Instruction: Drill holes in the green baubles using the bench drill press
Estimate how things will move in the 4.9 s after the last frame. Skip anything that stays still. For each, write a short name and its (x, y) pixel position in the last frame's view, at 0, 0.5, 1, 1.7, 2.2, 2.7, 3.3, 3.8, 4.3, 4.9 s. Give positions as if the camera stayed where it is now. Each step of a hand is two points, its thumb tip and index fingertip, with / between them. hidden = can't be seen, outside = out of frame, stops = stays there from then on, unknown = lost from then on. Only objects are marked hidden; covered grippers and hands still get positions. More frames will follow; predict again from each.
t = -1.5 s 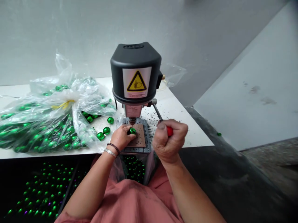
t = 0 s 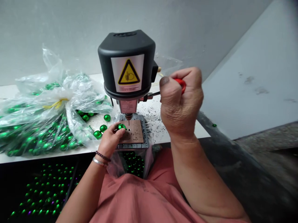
drill press lever with red knob: (179, 86) (180, 86) (179, 96) (169, 122) (178, 94) (180, 79) (180, 81) (180, 85) (179, 88) (179, 89)
shiny green bauble: (121, 128) (128, 129) (130, 128) (130, 128) (129, 128) (129, 149) hidden hidden hidden hidden
shiny green bauble: (103, 129) (103, 129) (103, 129) (103, 129) (103, 129) (103, 129) (105, 126) (107, 125) (107, 128) (125, 128)
shiny green bauble: (98, 134) (98, 134) (98, 134) (98, 134) (98, 134) (98, 134) hidden hidden (108, 142) hidden
left hand: (125, 129)/(124, 125) (132, 132)/(130, 124) (133, 131)/(131, 124) (133, 132)/(132, 125) (132, 133)/(131, 125) (132, 151)/(128, 136) (107, 129)/(106, 122) (112, 129)/(106, 121) (110, 130)/(108, 124) (127, 129)/(126, 124)
right hand: (166, 77)/(168, 85) (168, 77)/(168, 85) (164, 89)/(167, 95) (158, 116)/(161, 116) (165, 93)/(167, 97) (164, 71)/(166, 81) (165, 74)/(166, 79) (165, 77)/(168, 82) (165, 81)/(168, 85) (166, 81)/(168, 87)

